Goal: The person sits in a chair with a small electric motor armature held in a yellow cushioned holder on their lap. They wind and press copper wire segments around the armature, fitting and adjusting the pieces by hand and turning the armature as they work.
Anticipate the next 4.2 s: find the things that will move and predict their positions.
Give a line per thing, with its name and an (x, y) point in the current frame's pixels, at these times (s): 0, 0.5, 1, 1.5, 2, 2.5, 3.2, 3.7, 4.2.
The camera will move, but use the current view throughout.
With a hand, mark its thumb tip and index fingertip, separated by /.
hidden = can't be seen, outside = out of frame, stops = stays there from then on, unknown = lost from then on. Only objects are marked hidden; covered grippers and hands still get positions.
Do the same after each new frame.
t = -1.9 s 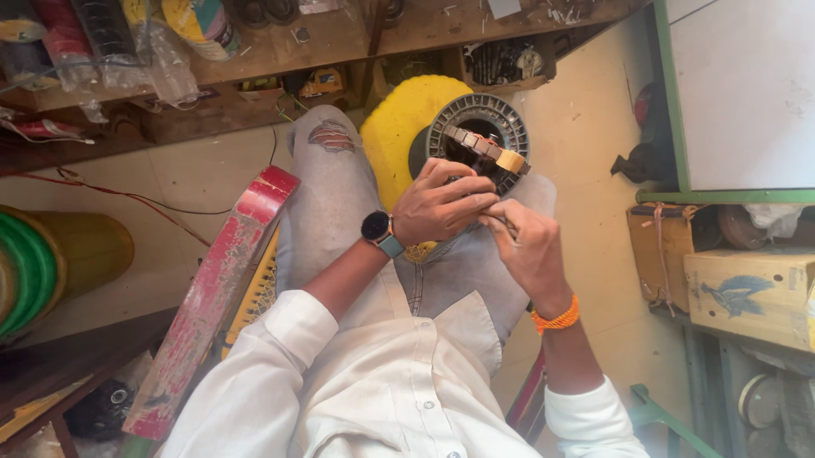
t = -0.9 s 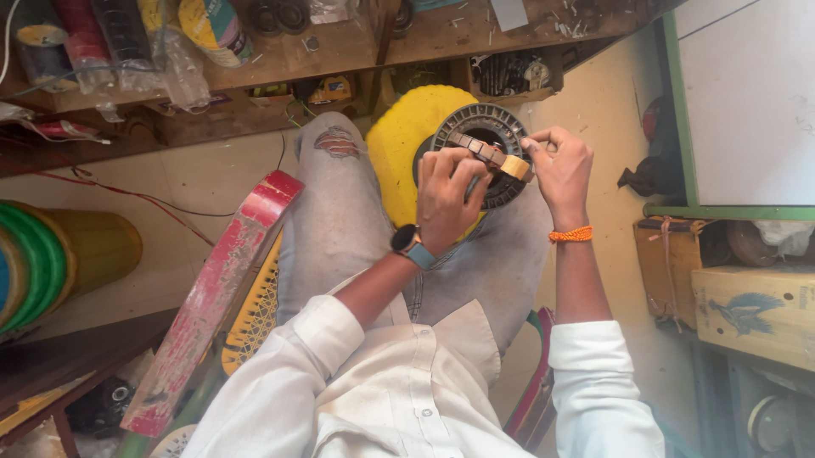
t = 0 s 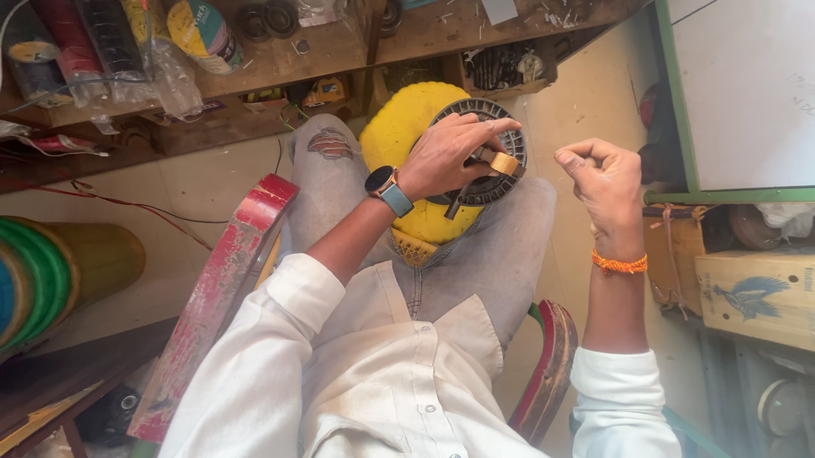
thin copper winding wire: (553, 156) (480, 198) (498, 198) (518, 128) (543, 159) (502, 193) (508, 179) (509, 135) (524, 141)
left hand: (489, 171)/(517, 124) (489, 169)/(515, 131) (485, 198)/(482, 189) (488, 165)/(484, 161) (499, 171)/(527, 118) (495, 174)/(510, 139) (493, 190)/(485, 186) (488, 168)/(479, 168) (501, 181)/(510, 137)
right hand: (558, 156)/(560, 156) (480, 198)/(483, 192) (503, 202)/(505, 193) (522, 125)/(522, 122) (550, 157)/(552, 157) (508, 194)/(509, 190) (513, 179)/(516, 173) (512, 133)/(514, 131) (520, 137)/(525, 135)

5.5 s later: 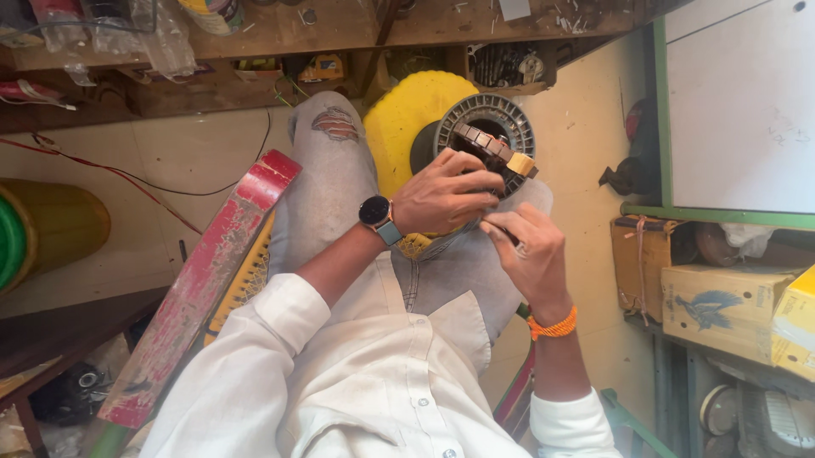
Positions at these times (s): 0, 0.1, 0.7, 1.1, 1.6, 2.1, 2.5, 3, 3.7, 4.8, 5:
thin copper winding wire: (484, 220) (505, 212) (523, 127) (535, 152) (548, 187) (489, 209) (481, 214) (529, 129) (541, 153) (476, 198) (487, 194)
left hand: (483, 216)/(492, 203) (490, 202)/(489, 192) (494, 166)/(487, 161) (502, 179)/(505, 153) (497, 172)/(530, 130) (496, 169)/(521, 139) (479, 203)/(489, 196) (494, 165)/(488, 169) (508, 168)/(551, 121) (473, 201)/(483, 189) (488, 192)/(489, 187)
right hand: (487, 224)/(492, 219) (508, 216)/(513, 207) (529, 126)/(531, 123) (539, 150)/(542, 150) (552, 192)/(555, 189) (489, 210)/(491, 205) (482, 218)/(486, 214) (534, 128)/(538, 125) (545, 153)/(544, 152) (481, 206)/(482, 197) (499, 199)/(493, 192)

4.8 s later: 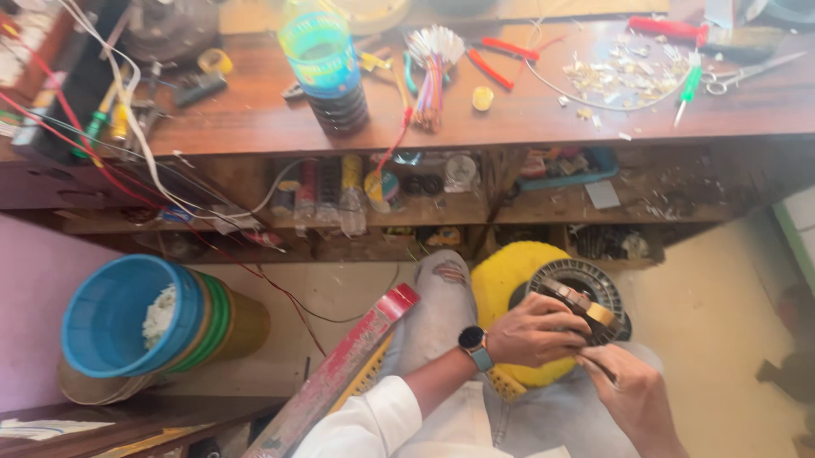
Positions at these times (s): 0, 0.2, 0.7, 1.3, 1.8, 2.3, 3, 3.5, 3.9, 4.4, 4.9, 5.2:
metal motor armature with shaft: (579, 302) (583, 303) (571, 304) (576, 308) (585, 315) (585, 314) (582, 307) (585, 306) (589, 305) (594, 309) stops
thin copper winding wire: (578, 354) (587, 348) (598, 295) (604, 291) (630, 329) (580, 342) (568, 376) (611, 297) (614, 296) (641, 309) (613, 354) (573, 355)
left hand: (573, 354)/(583, 343) (586, 345)/(586, 340) (571, 317)/(562, 323) (576, 320)/(568, 320) (583, 330)/(615, 296) (574, 325)/(607, 292) (571, 368)/(586, 357) (581, 326)/(557, 307) (588, 318)/(561, 304) (605, 333)/(607, 299) (592, 333)/(631, 297) (589, 322)/(627, 300)
right hand: (583, 363)/(584, 354) (599, 355)/(593, 348) (605, 294)/(607, 289) (606, 290)/(613, 291) (638, 331)/(636, 329) (581, 348)/(584, 339) (571, 381)/(574, 373) (616, 298)/(618, 292) (621, 297)/(622, 293) (645, 309)/(653, 309) (620, 359)/(624, 356) (575, 361)/(576, 355)

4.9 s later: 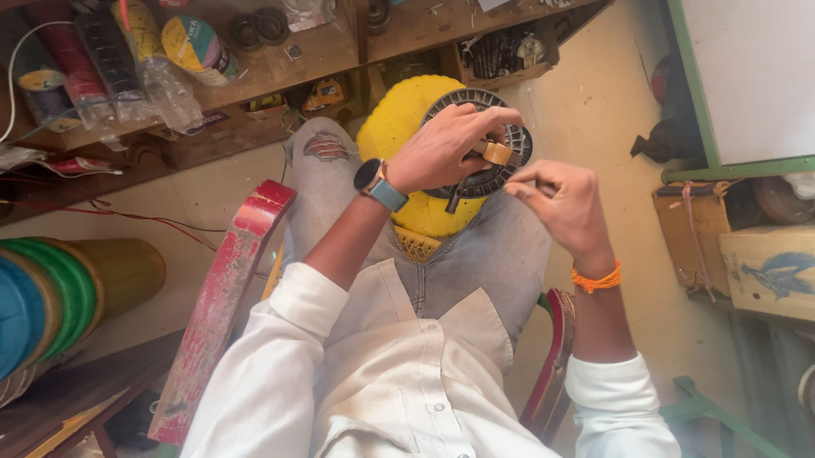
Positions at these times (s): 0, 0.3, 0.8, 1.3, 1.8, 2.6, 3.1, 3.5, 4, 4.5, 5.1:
thin copper winding wire: (506, 186) (470, 197) (499, 191) (504, 121) (521, 128) (511, 167) (492, 207) (503, 202) (506, 130) (532, 129) (516, 171)
left hand: (484, 169)/(518, 120) (479, 159)/(514, 124) (489, 199)/(488, 186) (484, 155)/(482, 153) (504, 161)/(526, 98) (486, 163)/(500, 127) (478, 200)/(488, 192) (495, 207)/(491, 196) (487, 164)/(482, 161) (490, 158)/(478, 141) (494, 166)/(518, 134)
right hand: (513, 189)/(516, 185) (472, 203)/(472, 196) (504, 197)/(507, 189) (510, 119)/(509, 114) (525, 127)/(526, 126) (511, 171)/(517, 168) (491, 212)/(496, 206) (515, 213)/(510, 197) (514, 127)/(512, 118) (537, 125)/(540, 123) (522, 178)/(523, 173)

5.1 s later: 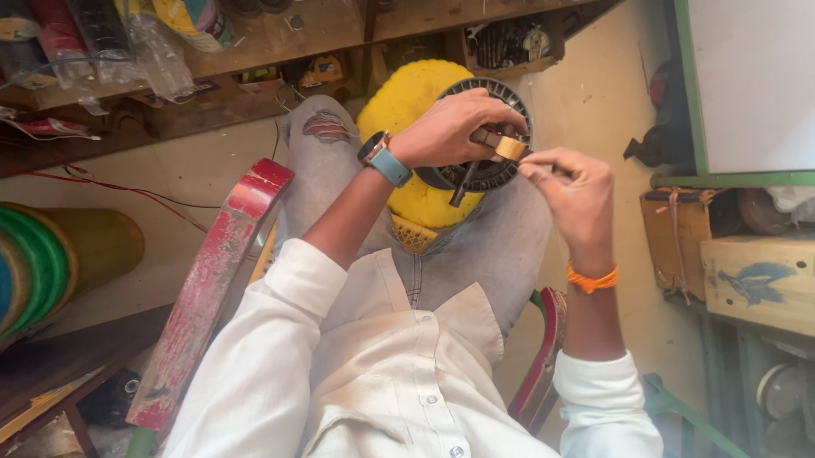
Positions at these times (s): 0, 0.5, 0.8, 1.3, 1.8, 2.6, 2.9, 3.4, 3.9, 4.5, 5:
thin copper winding wire: (521, 165) (487, 204) (520, 168) (522, 111) (540, 136) (513, 172) (486, 182) (531, 144) (517, 118) (528, 164) (486, 184)
left hand: (499, 158)/(526, 127) (481, 187)/(496, 178) (498, 180)/(488, 170) (497, 145)/(489, 143) (501, 150)/(538, 87) (497, 159)/(510, 135) (492, 152)/(519, 127) (493, 170)/(482, 164) (496, 151)/(483, 150) (496, 162)/(526, 105) (497, 155)/(526, 126)
right hand: (526, 172)/(528, 168) (487, 207)/(488, 199) (525, 169)/(532, 164) (528, 110)/(530, 106) (545, 134)/(548, 136) (514, 175)/(518, 172) (488, 185)/(491, 179) (536, 145)/(542, 142) (522, 116)/(525, 113) (532, 164)/(535, 165) (488, 185)/(493, 179)

